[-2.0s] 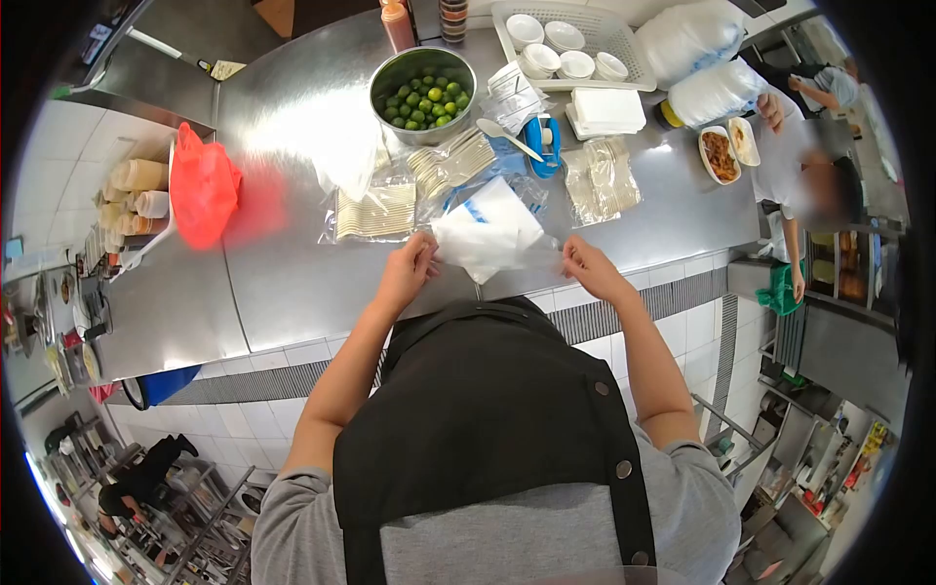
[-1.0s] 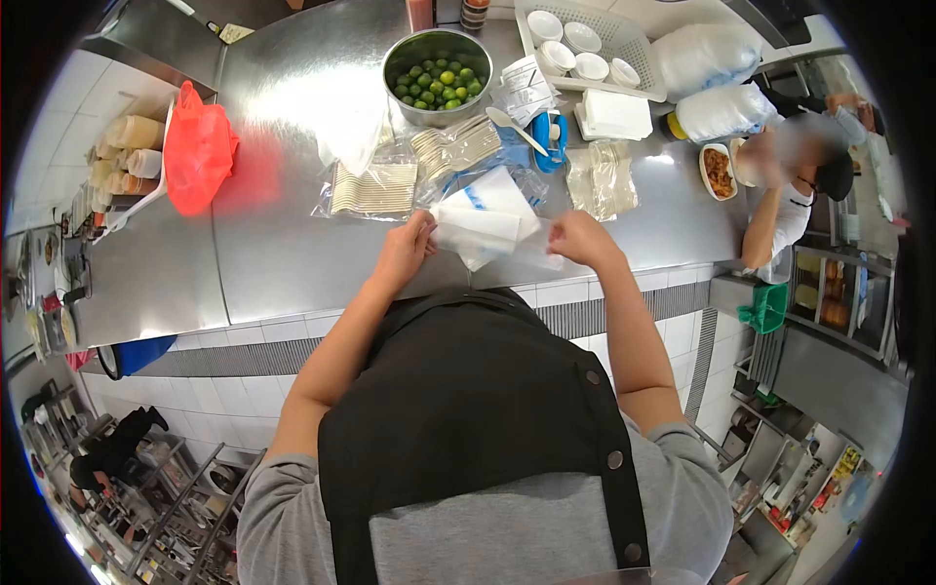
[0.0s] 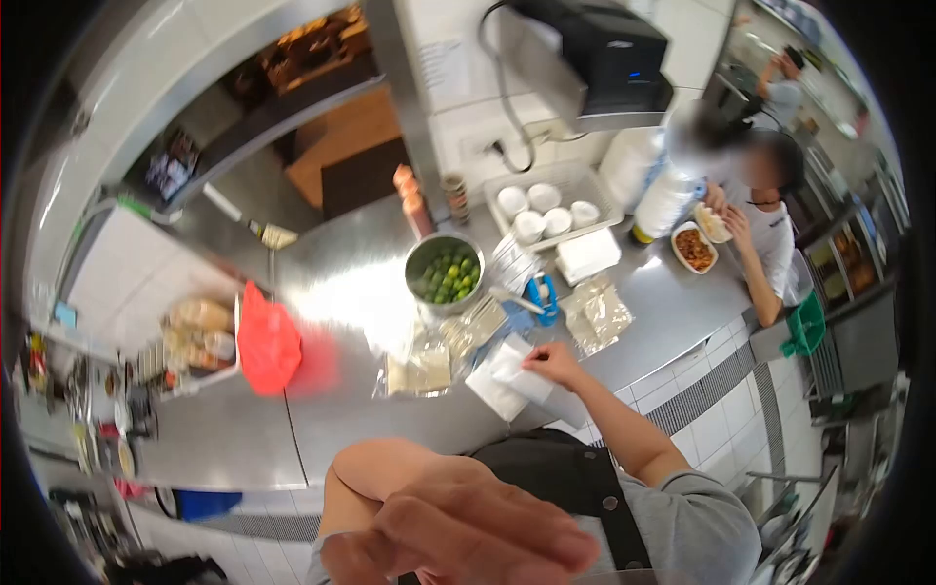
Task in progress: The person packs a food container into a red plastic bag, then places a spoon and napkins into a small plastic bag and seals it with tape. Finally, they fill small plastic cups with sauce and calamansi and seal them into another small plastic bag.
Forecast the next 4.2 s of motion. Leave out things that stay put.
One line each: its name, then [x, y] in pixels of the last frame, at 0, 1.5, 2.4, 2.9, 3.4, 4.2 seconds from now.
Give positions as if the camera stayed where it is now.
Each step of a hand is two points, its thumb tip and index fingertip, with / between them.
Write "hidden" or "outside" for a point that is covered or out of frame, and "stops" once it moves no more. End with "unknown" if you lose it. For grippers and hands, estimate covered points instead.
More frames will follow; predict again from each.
clear plastic bag with white napkins: [532, 380] [561, 314] [467, 350] [499, 346] [507, 349] [510, 347]
left hand: outside [556, 286]/[554, 282] [462, 322]/[432, 307] [496, 317]/[489, 303] [504, 323]/[498, 308] [510, 321]/[499, 301]
right hand: [525, 366]/[526, 364] [563, 278]/[564, 279] [553, 303]/[557, 301] [547, 306]/[546, 311] [548, 310]/[549, 314] [555, 329]/[562, 331]

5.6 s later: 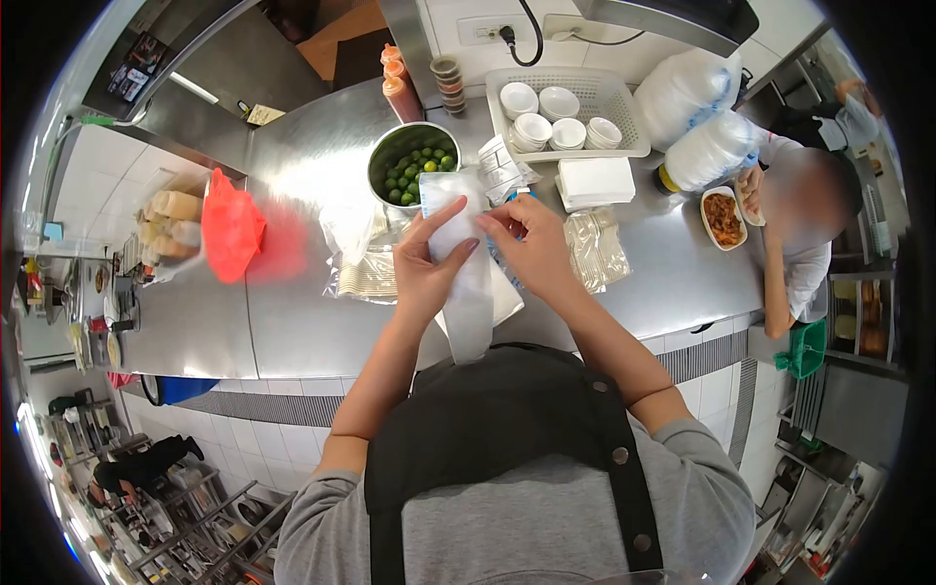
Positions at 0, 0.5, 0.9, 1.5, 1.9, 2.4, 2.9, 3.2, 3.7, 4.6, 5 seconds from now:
clear plastic bag with white napkins: [462, 263] [486, 273] [494, 284] [505, 206] [522, 218] [485, 209] [490, 217] [482, 228] [456, 224] [480, 251] [480, 251]
blue tape dispenser: [518, 199] [518, 199] [518, 199] [518, 199] [518, 199] [518, 199] [518, 199] [518, 199] [518, 199] [526, 217] [528, 216]
left hand: [477, 246]/[462, 201] [483, 264]/[491, 218] [474, 240]/[490, 226] [478, 276]/[501, 247] [489, 272]/[513, 258] [477, 238]/[480, 243] [476, 241]/[475, 240] [465, 243]/[461, 246] [441, 244]/[431, 245] [463, 269]/[456, 266] [464, 267]/[454, 266]
right hand: [481, 224]/[494, 225] [500, 211]/[495, 214] [499, 283]/[494, 272] [496, 281]/[498, 269] [506, 226]/[512, 229] [503, 240]/[523, 192] [492, 224]/[505, 229] [517, 209]/[518, 214] [528, 233]/[530, 239] [527, 248]/[530, 257] [529, 247]/[533, 258]

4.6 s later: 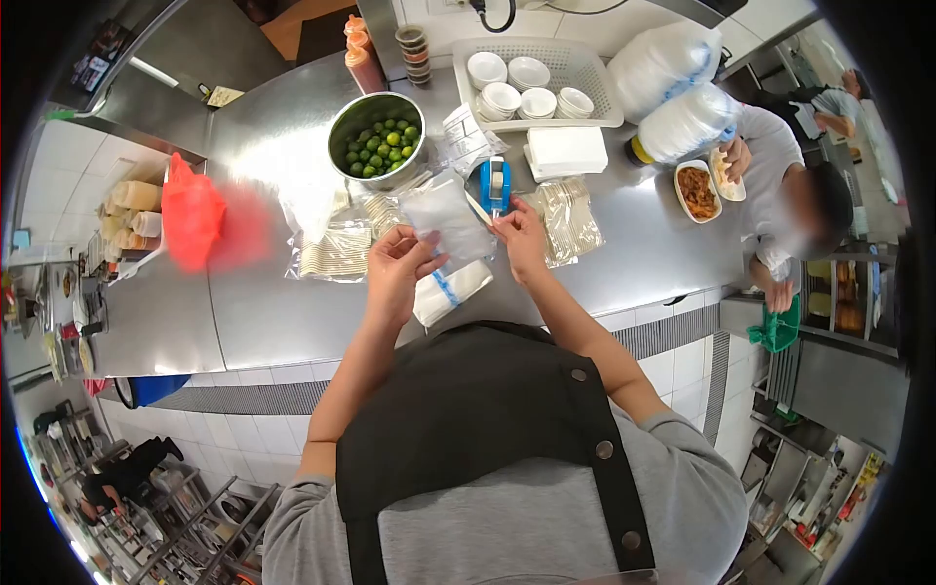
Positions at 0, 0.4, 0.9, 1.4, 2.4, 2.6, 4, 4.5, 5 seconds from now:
clear plastic bag with white napkins: [446, 221] [447, 221] [438, 212] [456, 212] [455, 235] [459, 240] [620, 188] [508, 270] [517, 255]
small clear plastic bag: hidden hidden hidden hidden hidden [306, 195] [306, 195] [304, 194] [357, 287]
left hand: [429, 240]/[421, 237] [430, 238]/[419, 237] [420, 228]/[416, 229] [441, 217]/[435, 222] [451, 224]/[439, 231] [454, 226]/[444, 234] [303, 228]/[289, 230] [319, 228]/[313, 225] [334, 293]/[341, 283]
right hand: [495, 219]/[499, 228] [497, 218]/[502, 229] [502, 220]/[504, 220] [509, 215]/[503, 214] [463, 229]/[458, 206] [462, 228]/[462, 195] [644, 183]/[634, 161] [507, 250]/[504, 232] [465, 277]/[469, 258]

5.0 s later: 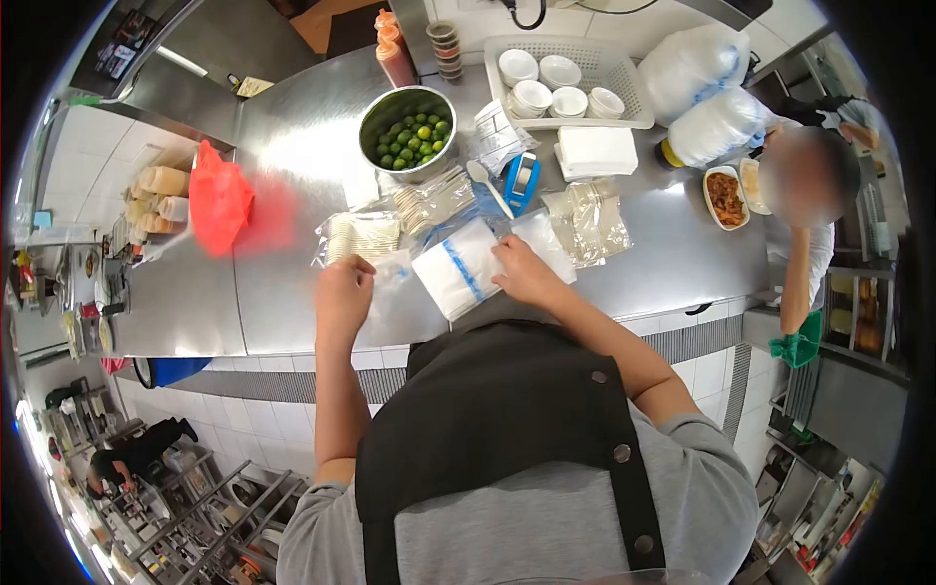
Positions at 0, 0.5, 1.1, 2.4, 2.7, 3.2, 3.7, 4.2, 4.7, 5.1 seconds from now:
small clear plastic bag: [383, 278] [434, 264] [435, 281] [438, 279] [450, 242] [507, 203] [492, 193] [522, 195] [537, 202] [547, 219]
white paper napkin: hidden [593, 148] [590, 147] [595, 140] [562, 146] [522, 253] [514, 210] [529, 198] [520, 206] [502, 205]
left hand: [360, 282]/[368, 273] [400, 293]/[424, 247] [403, 304]/[426, 263] [406, 304]/[427, 263] [418, 273]/[434, 227] [495, 262]/[497, 202] [491, 235]/[478, 172] [516, 248]/[531, 188] [541, 261]/[563, 220] [556, 290]/[579, 279]
right hand: [492, 273]/[496, 254] [606, 165]/[603, 153] [604, 161]/[605, 152] [618, 133]/[620, 131] [594, 144]/[589, 134] [514, 232]/[515, 218] [515, 232]/[514, 186] [528, 239]/[510, 215] [510, 210]/[504, 200] [493, 204]/[487, 186]

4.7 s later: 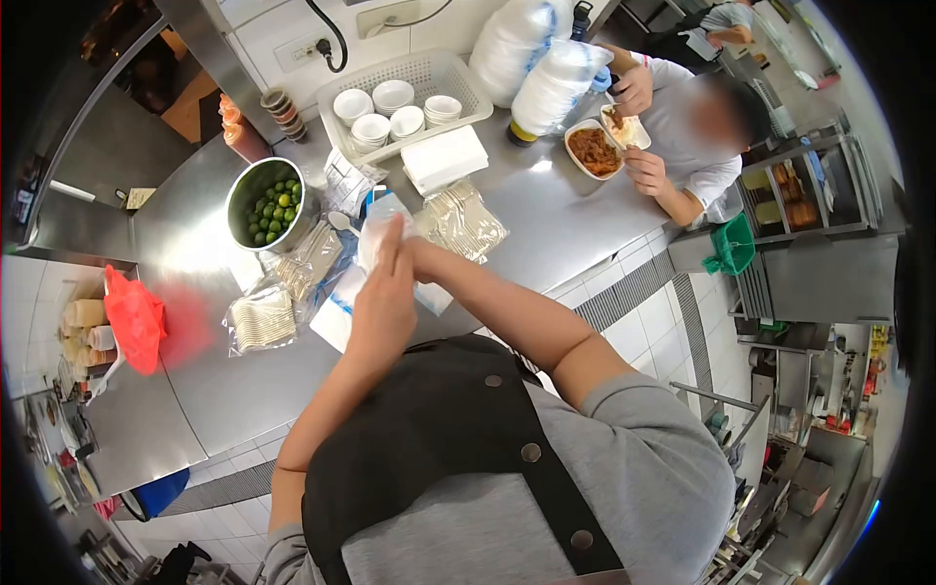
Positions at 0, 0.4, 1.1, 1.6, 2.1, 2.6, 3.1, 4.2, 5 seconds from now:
small clear plastic bag: [383, 231] [401, 241] [372, 273] [350, 269] [342, 276] [391, 283] [365, 293] [352, 293] [319, 305]
white paper napkin: [376, 240] [360, 246] [388, 284] [387, 270] [382, 283] [367, 303] [353, 312] [359, 311] [370, 317]
white paper napkin: hidden hidden hidden hidden hidden hidden [445, 156] [430, 158] [391, 158]
left hand: [400, 285]/[406, 240] [413, 308]/[425, 291] [329, 271]/[341, 264] [316, 268]/[324, 268] [312, 270]/[332, 277] [333, 285]/[340, 285] [316, 300]/[318, 305] [311, 325]/[286, 303] [338, 262]/[312, 232]
right hand: [366, 248]/[360, 240] [352, 247]/[342, 232] [367, 276]/[370, 252] [382, 282]/[365, 255] [382, 293]/[357, 271] [398, 305]/[364, 293] [410, 305]/[392, 269] [453, 167]/[451, 157] [423, 160]/[424, 154]

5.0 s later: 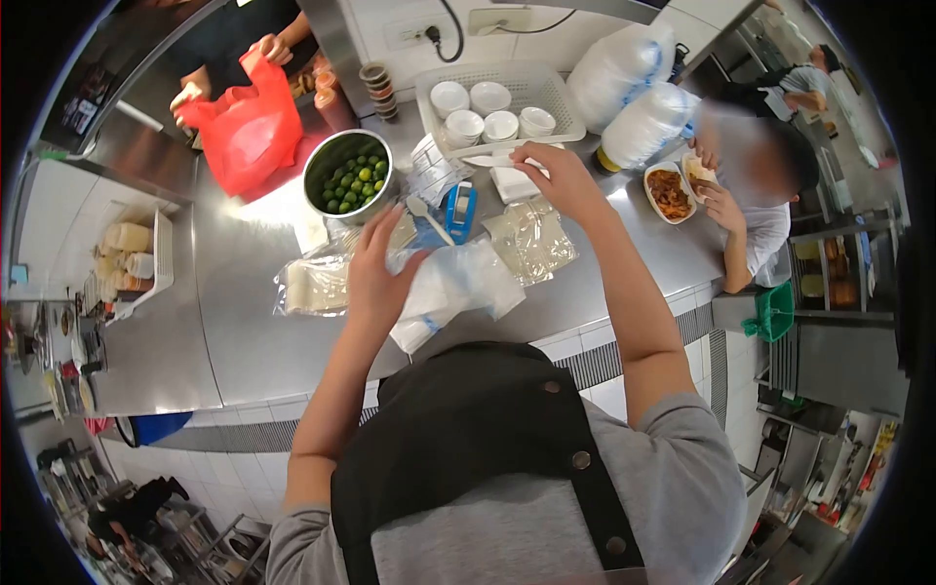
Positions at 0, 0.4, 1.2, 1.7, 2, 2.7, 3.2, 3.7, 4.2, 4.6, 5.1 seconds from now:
small clear plastic bag: [442, 281] [442, 281] [402, 332] [323, 360] [363, 328] [378, 327] [391, 326] [393, 315] [400, 308] stops
white paper napkin: [431, 297] [431, 297] [431, 297] [431, 297] [421, 313] [416, 318] [407, 320] [410, 307] stops
white paper napkin: [500, 161] [538, 235] [437, 305] [405, 325] [398, 322] [394, 325] [398, 326] [399, 315] [406, 309] stops
left hand: [423, 248]/[403, 212] [507, 232]/[503, 213] [462, 278]/[466, 279] [432, 308]/[446, 298] [352, 324]/[349, 323] [371, 319]/[367, 326] [371, 319]/[369, 323] [379, 307]/[379, 312] [382, 307]/[385, 306] [385, 309]/[388, 304] [383, 309]/[388, 314]
right hand: [522, 168]/[523, 163] [555, 236]/[554, 229] [454, 286]/[449, 269] [431, 321]/[430, 303] [426, 321]/[433, 309] [417, 331]/[428, 333] [417, 331]/[424, 332] [426, 318]/[435, 321] [443, 315]/[442, 310] [443, 306]/[444, 307] [437, 317]/[439, 316]

